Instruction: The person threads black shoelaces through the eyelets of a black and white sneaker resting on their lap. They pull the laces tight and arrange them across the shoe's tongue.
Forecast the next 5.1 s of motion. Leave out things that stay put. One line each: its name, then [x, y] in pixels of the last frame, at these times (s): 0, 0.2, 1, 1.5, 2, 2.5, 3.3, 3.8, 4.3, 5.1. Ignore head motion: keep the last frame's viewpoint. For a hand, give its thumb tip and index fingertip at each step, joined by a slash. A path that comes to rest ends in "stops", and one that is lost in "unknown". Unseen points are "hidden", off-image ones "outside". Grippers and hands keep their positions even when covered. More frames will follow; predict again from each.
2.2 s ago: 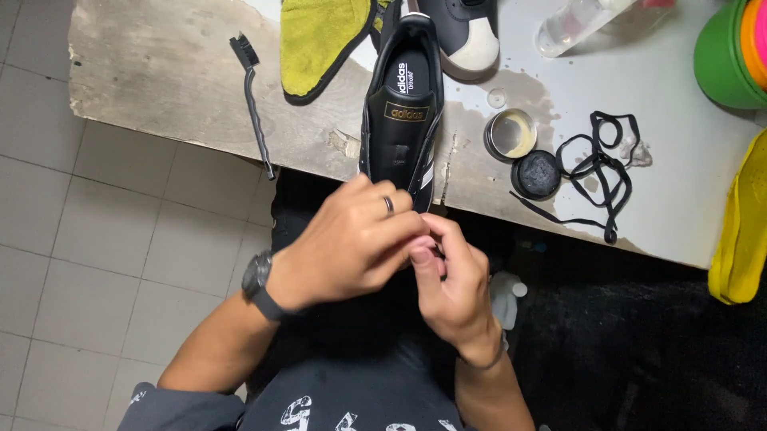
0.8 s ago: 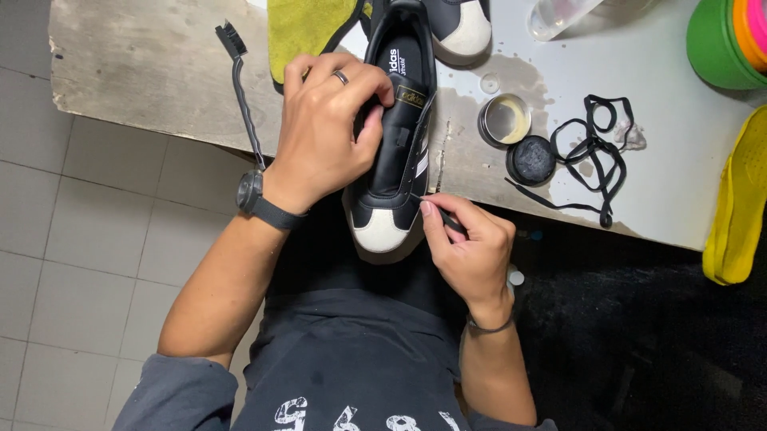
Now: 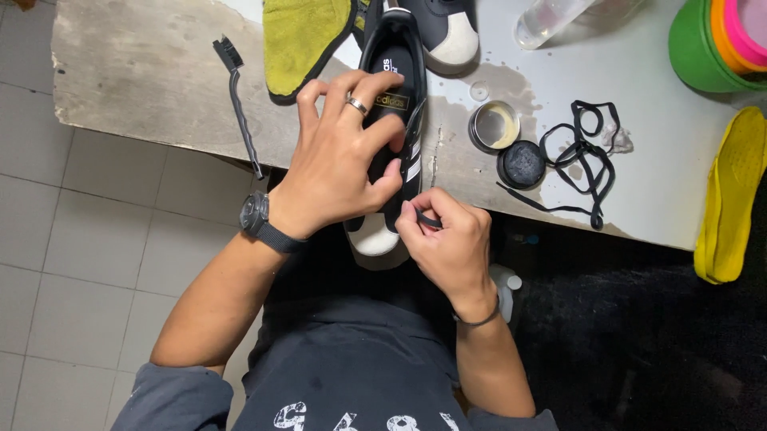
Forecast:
black shoelace: [428, 220] [426, 219] [431, 215] [429, 215] [418, 211] [329, 151] [370, 201] [328, 205] [388, 216] [511, 275]
left hand: [389, 165]/[388, 145] [389, 175]/[389, 167] [375, 190]/[378, 201] [380, 181]/[373, 190] [386, 157]/[383, 164] outside [349, 209]/[341, 204] [296, 205]/[280, 223] [345, 230]/[316, 259] [495, 287]/[504, 266]
right hand: [409, 206]/[417, 220] [408, 205]/[415, 219] [402, 203]/[411, 214] [399, 198]/[405, 208] [389, 189]/[410, 206] [386, 192]/[412, 210] [400, 206]/[403, 219] [399, 202]/[395, 217] [428, 211]/[424, 237] [546, 279]/[531, 305]

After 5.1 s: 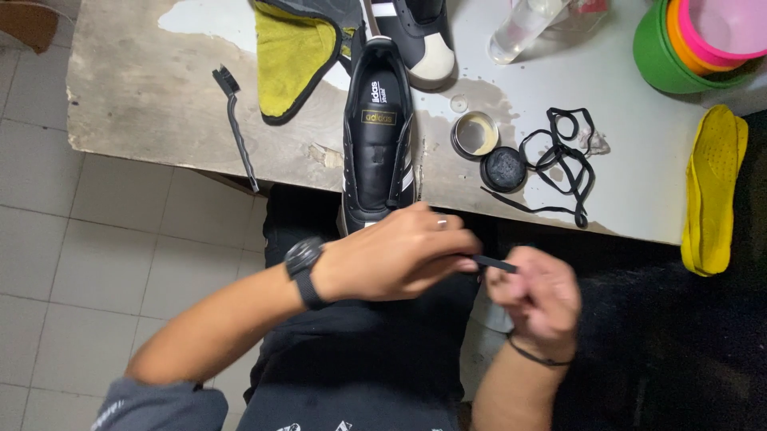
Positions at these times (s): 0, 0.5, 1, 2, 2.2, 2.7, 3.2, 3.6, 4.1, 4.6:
black and white sneaker: [378, 148] [378, 148] [378, 148] [368, 165] [367, 220] [382, 334] [371, 318] [351, 284] stops
black shoelace: [491, 263] [492, 247] [561, 290] [662, 353] [545, 320] [430, 328] [414, 337] [403, 331] [376, 320] [356, 315]
left hand: [471, 269]/[480, 252] [347, 221]/[348, 222] [425, 295]/[428, 238] [325, 170]/[353, 174] [338, 233]/[370, 233] [371, 357]/[374, 346] [358, 333]/[367, 333] [340, 299]/[356, 310] [346, 312]/[345, 305] [342, 325]/[341, 311]

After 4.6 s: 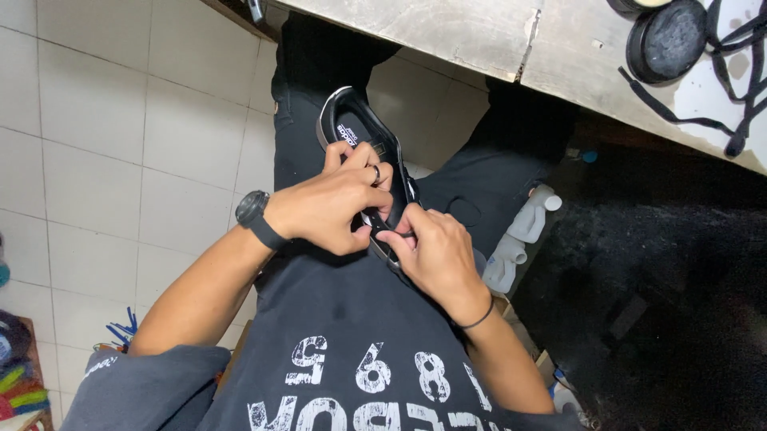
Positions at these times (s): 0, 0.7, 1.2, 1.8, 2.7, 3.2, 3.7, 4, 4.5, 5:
black and white sneaker: [379, 192] [367, 196] [367, 193] [333, 163] [322, 164] [320, 162] [317, 163] [312, 160] stops
black shoelace: [386, 227] [374, 238] [377, 227] [419, 181] [380, 190] [435, 193] [360, 198] [328, 206] [328, 214] [342, 207]
left hand: [367, 237]/[368, 220] [360, 237]/[354, 212] [370, 249]/[367, 226] [338, 229]/[316, 190] [268, 243]/[258, 239] [303, 210]/[296, 211] [320, 226]/[313, 228] [304, 205]/[300, 216] [309, 213]/[310, 200] [325, 197]/[322, 188]
right hand: [387, 238]/[403, 235] [378, 237]/[369, 236] [374, 237]/[375, 227] [580, 154]/[598, 157] [408, 181]/[404, 191] [577, 182]/[592, 191] [399, 182]/[392, 154] [351, 197]/[360, 187] [336, 232]/[347, 229] [352, 220]/[358, 217]

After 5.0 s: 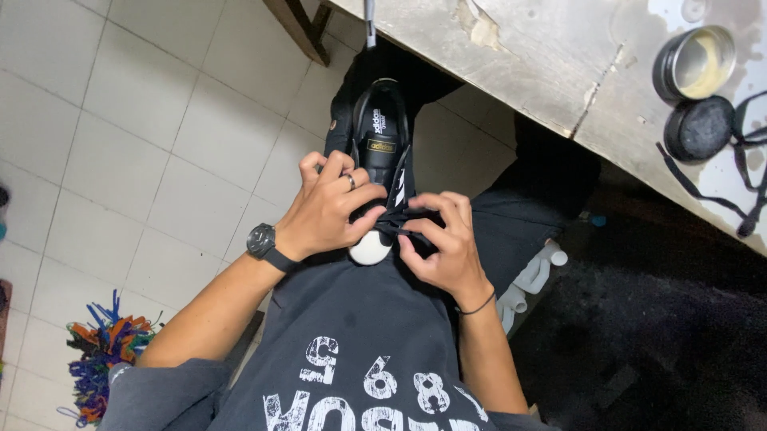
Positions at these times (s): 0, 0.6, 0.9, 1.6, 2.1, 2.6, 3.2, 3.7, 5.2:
black shoelace: [393, 221] [384, 226] [391, 224] [372, 179] [393, 169] [420, 211] [475, 256] [454, 207] [449, 210]
left hand: [378, 209]/[377, 201] [367, 185]/[364, 192] [384, 208]/[387, 189] [348, 149]/[355, 154] [351, 184]/[379, 171] [399, 228]/[409, 222] [479, 284]/[478, 262] [353, 175]/[330, 184] [408, 181]/[414, 183]
right hand: [400, 235]/[406, 233] [400, 229]/[406, 231] [399, 226]/[403, 227] [394, 221]/[393, 214] [388, 218]/[428, 169] [416, 220]/[419, 182] [489, 263]/[489, 282] [542, 228]/[545, 264] [474, 227]/[467, 206]

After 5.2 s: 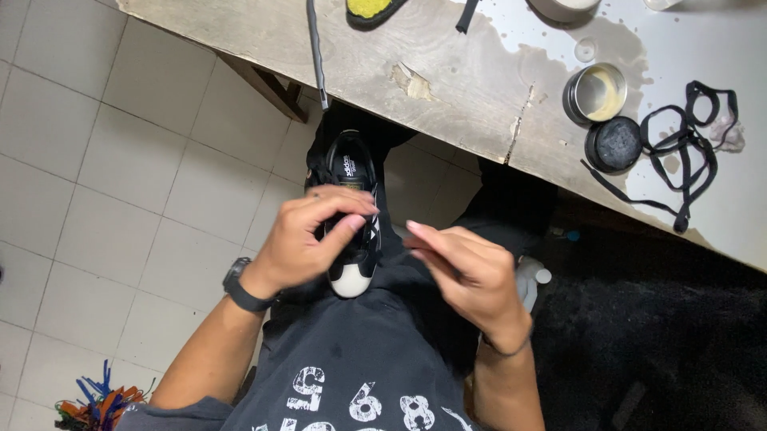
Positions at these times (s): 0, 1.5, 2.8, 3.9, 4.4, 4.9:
black shoelace: [395, 233] [391, 242] [420, 229] [398, 176] stops
left hand: [358, 213]/[365, 214] [386, 246]/[390, 250] [351, 219]/[334, 233] [388, 171]/[388, 188] [392, 171]/[393, 188] [392, 173]/[395, 189]
right hand: [418, 245]/[406, 227] [402, 247]/[394, 244] [570, 251]/[570, 250] [346, 259]/[360, 264] [341, 269]/[356, 243] [416, 208]/[426, 186]

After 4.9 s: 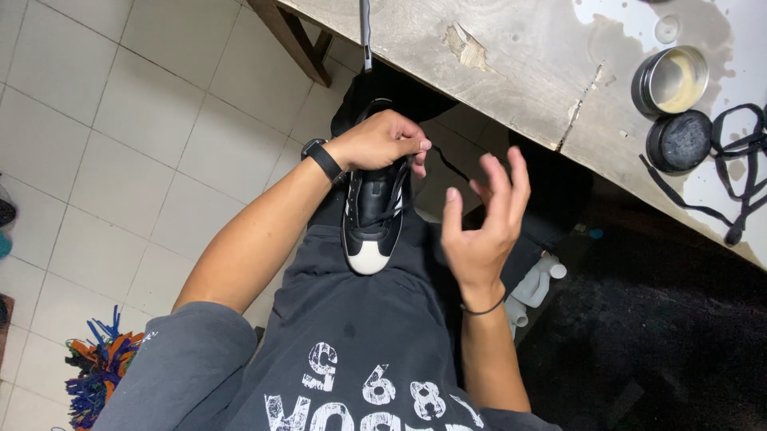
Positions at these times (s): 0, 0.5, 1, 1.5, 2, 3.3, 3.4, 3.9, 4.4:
black shoelace: [439, 153] [439, 153] [439, 153] [441, 150] [438, 151] [382, 132] [378, 124] [377, 128] [397, 148]
left hand: [429, 150]/[430, 168] [431, 148]/[430, 167] [430, 148]/[428, 168] [430, 144]/[428, 165] [425, 145]/[423, 165] [383, 84]/[394, 100] [378, 74]/[393, 88] [382, 80]/[399, 99] [410, 105]/[417, 120]
right hand: [455, 191]/[469, 168] [359, 234]/[364, 231] [358, 234]/[370, 235] [374, 256]/[392, 241] [399, 261]/[412, 262] [415, 188]/[396, 161] [412, 189]/[394, 163] [408, 191]/[394, 161] [381, 203]/[383, 186]

